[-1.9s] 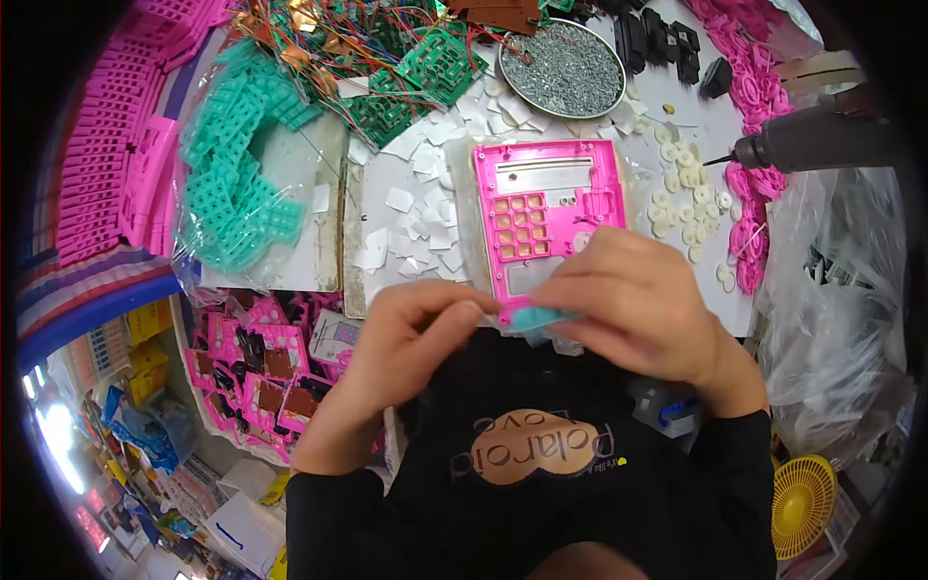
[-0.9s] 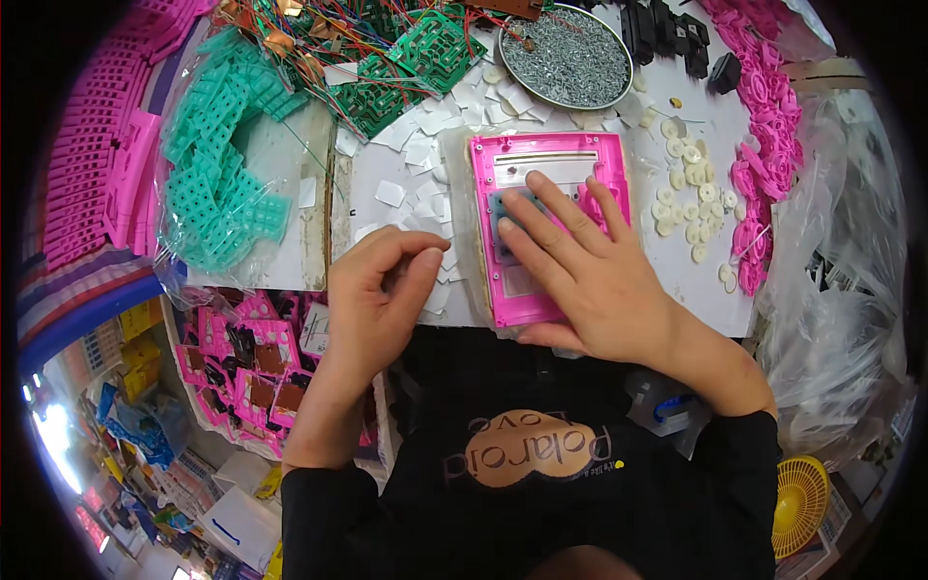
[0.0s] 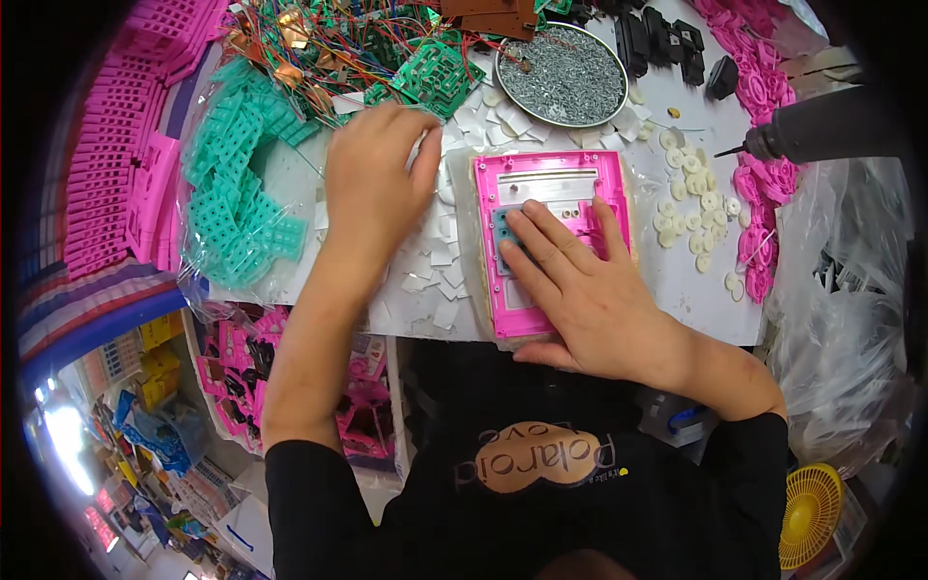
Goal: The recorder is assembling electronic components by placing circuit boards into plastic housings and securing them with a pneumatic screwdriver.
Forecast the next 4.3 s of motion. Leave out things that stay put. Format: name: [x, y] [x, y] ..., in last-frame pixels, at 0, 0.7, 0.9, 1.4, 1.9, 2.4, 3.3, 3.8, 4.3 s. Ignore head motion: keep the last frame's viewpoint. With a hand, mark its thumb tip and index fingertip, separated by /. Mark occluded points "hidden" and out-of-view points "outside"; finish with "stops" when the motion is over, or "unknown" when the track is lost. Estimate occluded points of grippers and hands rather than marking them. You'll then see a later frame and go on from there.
brown circuit board with wires: hidden hidden hidden [337, 56] [320, 66] [268, 8] [401, 271] [398, 299] [395, 314]
left hand: [437, 140]/[427, 121] [375, 11]/outside [370, 23]/[383, 5] [308, 95]/[318, 72] [311, 100]/[315, 84] [228, 71]/[237, 65] [391, 287]/[406, 226] [372, 313]/[397, 259] [377, 326]/[390, 290]
right hand: [525, 340]/[512, 243] [558, 317]/[548, 257] [565, 301]/[552, 258] [540, 303]/[526, 267] [519, 303]/[500, 266] [516, 258]/[504, 220] [483, 236]/[504, 225] [492, 199]/[501, 188] [540, 200]/[533, 128]

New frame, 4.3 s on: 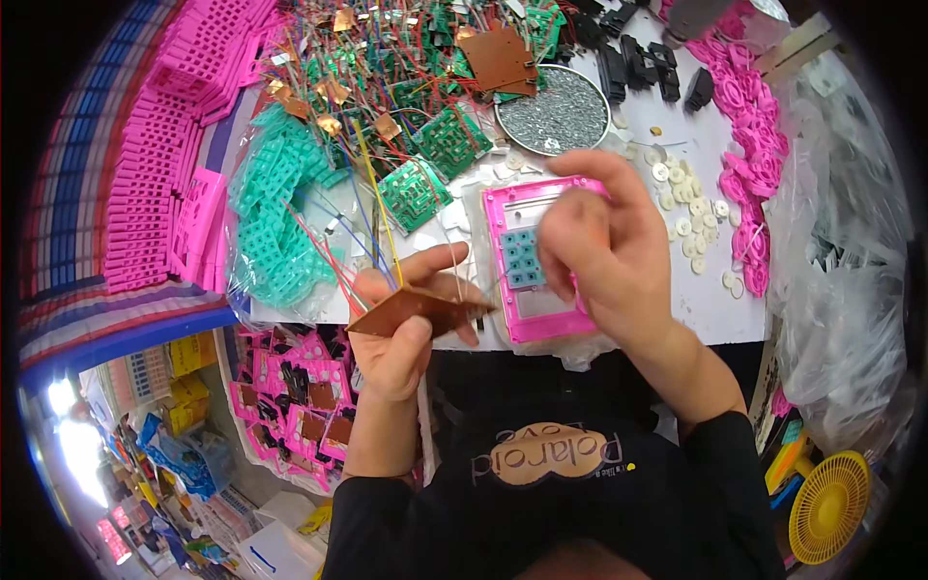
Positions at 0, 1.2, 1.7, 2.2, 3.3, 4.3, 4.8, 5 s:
brown circuit board with wires: [420, 312] [550, 385] [539, 257] [530, 253] [527, 250] [529, 258] [529, 267] [527, 249]
left hand: [407, 319]/[416, 294] [531, 399]/[542, 367] [532, 371]/[550, 328] [511, 392]/[519, 358] [527, 343]/[532, 274] [547, 122]/[542, 115] [538, 206]/[528, 208] [530, 279]/[523, 276]
right hand: [527, 214]/[519, 160] [559, 385]/[542, 349] [547, 249]/[530, 224] [537, 243]/[526, 214] [563, 321]/[544, 263] [547, 333]/[544, 276] [548, 322]/[544, 271] [587, 262]/[585, 212]

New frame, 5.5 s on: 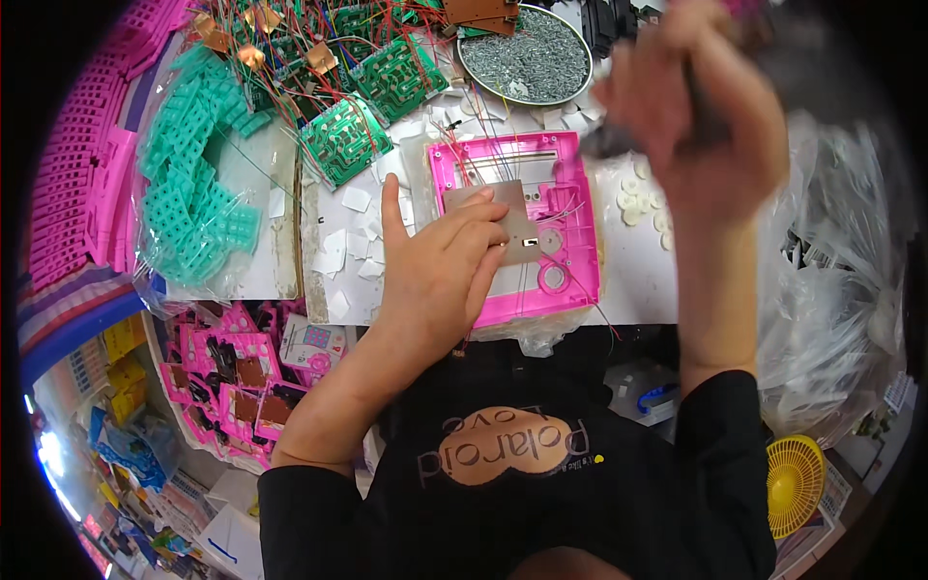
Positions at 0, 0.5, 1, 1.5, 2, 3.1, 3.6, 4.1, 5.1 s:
dark gray power screwdriver: [732, 94] [724, 224] [725, 214] [740, 192] [713, 149] [785, 204] [758, 312] [740, 317] [692, 322]
left hand: [495, 250]/[498, 242] [499, 250]/[498, 243] [498, 247]/[496, 243] [514, 258]/[496, 190] [511, 254]/[503, 186] [542, 138]/[550, 124] [497, 293]/[482, 294] [489, 285]/[492, 279] [472, 293]/[465, 287]
right hand: [727, 47]/[677, 38] [625, 239]/[595, 195] [605, 243]/[582, 192] [615, 194]/[600, 166] [512, 183]/[519, 166] [825, 199]/[792, 166] [806, 414]/[764, 324] [749, 439]/[711, 312] [498, 326]/[542, 287]

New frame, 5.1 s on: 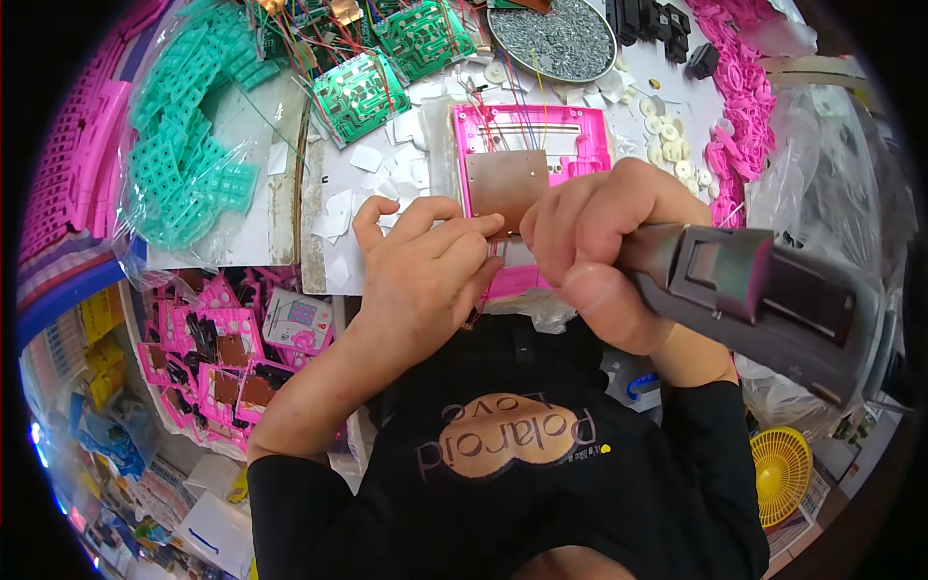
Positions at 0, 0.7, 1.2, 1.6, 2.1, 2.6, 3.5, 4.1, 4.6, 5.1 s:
dark gray power screwdriver: [732, 290] [749, 218] [704, 124] [717, 113] [680, 73] [725, 59] stops
left hand: [483, 264]/[478, 258] [491, 246]/[482, 218] [496, 279]/[488, 249] [491, 275]/[492, 248] [493, 278]/[495, 248] [507, 255]/[508, 257] [486, 243]/[483, 236] [491, 246]/[484, 237] [506, 240]/[507, 242] [523, 252]/[529, 238]
right hand: [554, 284]/[593, 248] [700, 237]/[650, 175] [476, 136]/[522, 129] [557, 137]/[543, 117] [499, 128]/[512, 113] [630, 186]/[639, 145] [513, 238]/[520, 225] [526, 242]/[531, 229] [540, 255]/[539, 226] [548, 250]/[551, 238]

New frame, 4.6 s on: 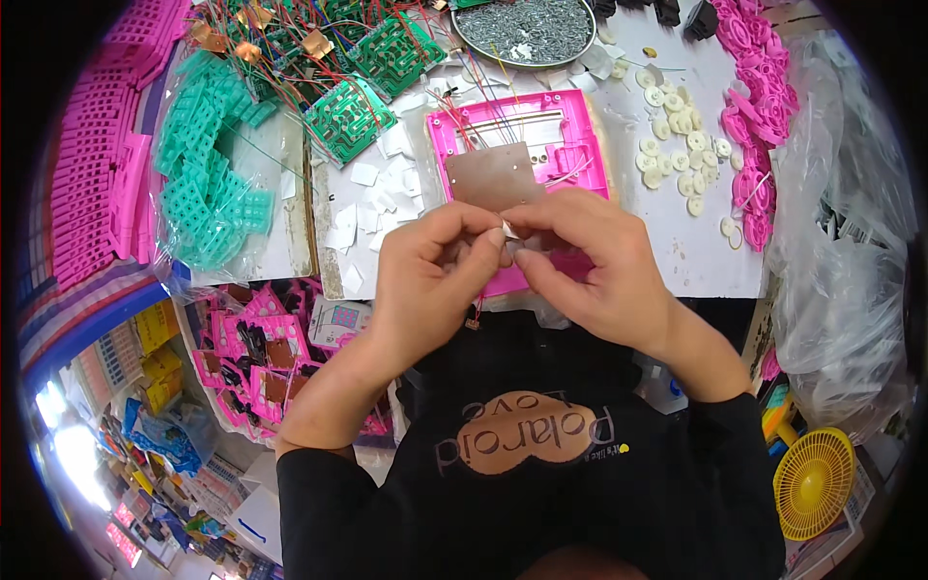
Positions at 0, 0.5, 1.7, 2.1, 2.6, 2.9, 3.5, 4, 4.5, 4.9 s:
small white backing paper: [509, 231] [530, 236] hidden [493, 241] [489, 229] hidden hidden hidden hidden hidden
left hand: [496, 237]/[499, 239] [516, 247]/[520, 233] [480, 250]/[480, 240] [481, 249]/[481, 237] [453, 217]/[445, 198] [480, 319]/[462, 305] [441, 214]/[437, 226] [441, 214]/[448, 227] [489, 201]/[483, 180] [505, 228]/[508, 210]
right hand: [527, 249]/[522, 219] [540, 243]/[543, 231] [524, 274]/[515, 266] [525, 271]/[517, 260] [536, 281]/[527, 272] [538, 285]/[512, 262] [535, 278]/[503, 244] [555, 286]/[502, 257] [553, 282]/[509, 244] [558, 282]/[516, 254]

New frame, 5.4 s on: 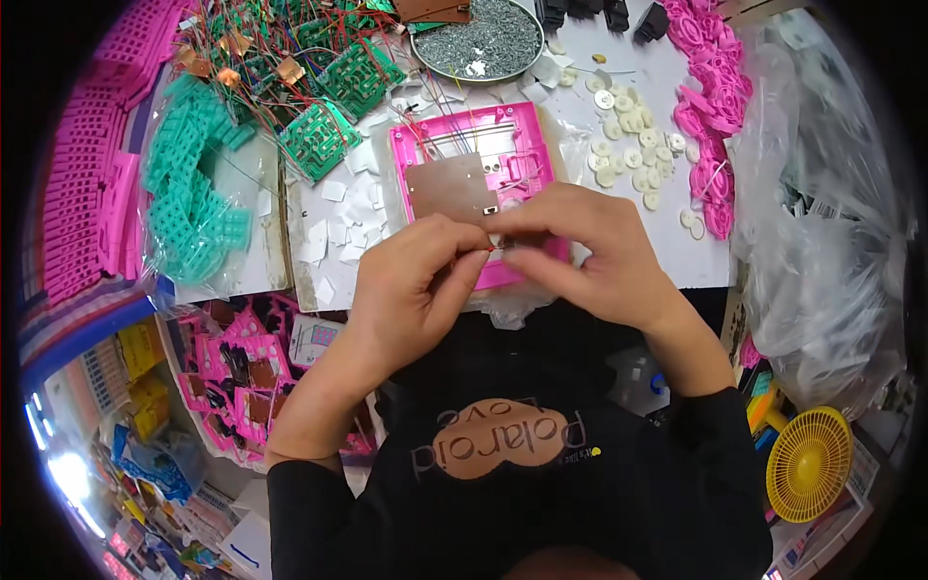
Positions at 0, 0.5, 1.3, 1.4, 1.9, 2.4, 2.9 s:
left hand: [473, 255]/[480, 239] [430, 288]/[439, 252] [423, 286]/[431, 247] [421, 286]/[429, 247] [510, 321]/[544, 268] [511, 316]/[543, 272] [522, 322]/[549, 273]
right hand: [517, 252]/[504, 217] [549, 280]/[551, 268] [559, 280]/[553, 268] [553, 282]/[551, 269] [556, 277]/[559, 261] [564, 269]/[567, 263] [470, 143]/[494, 134]

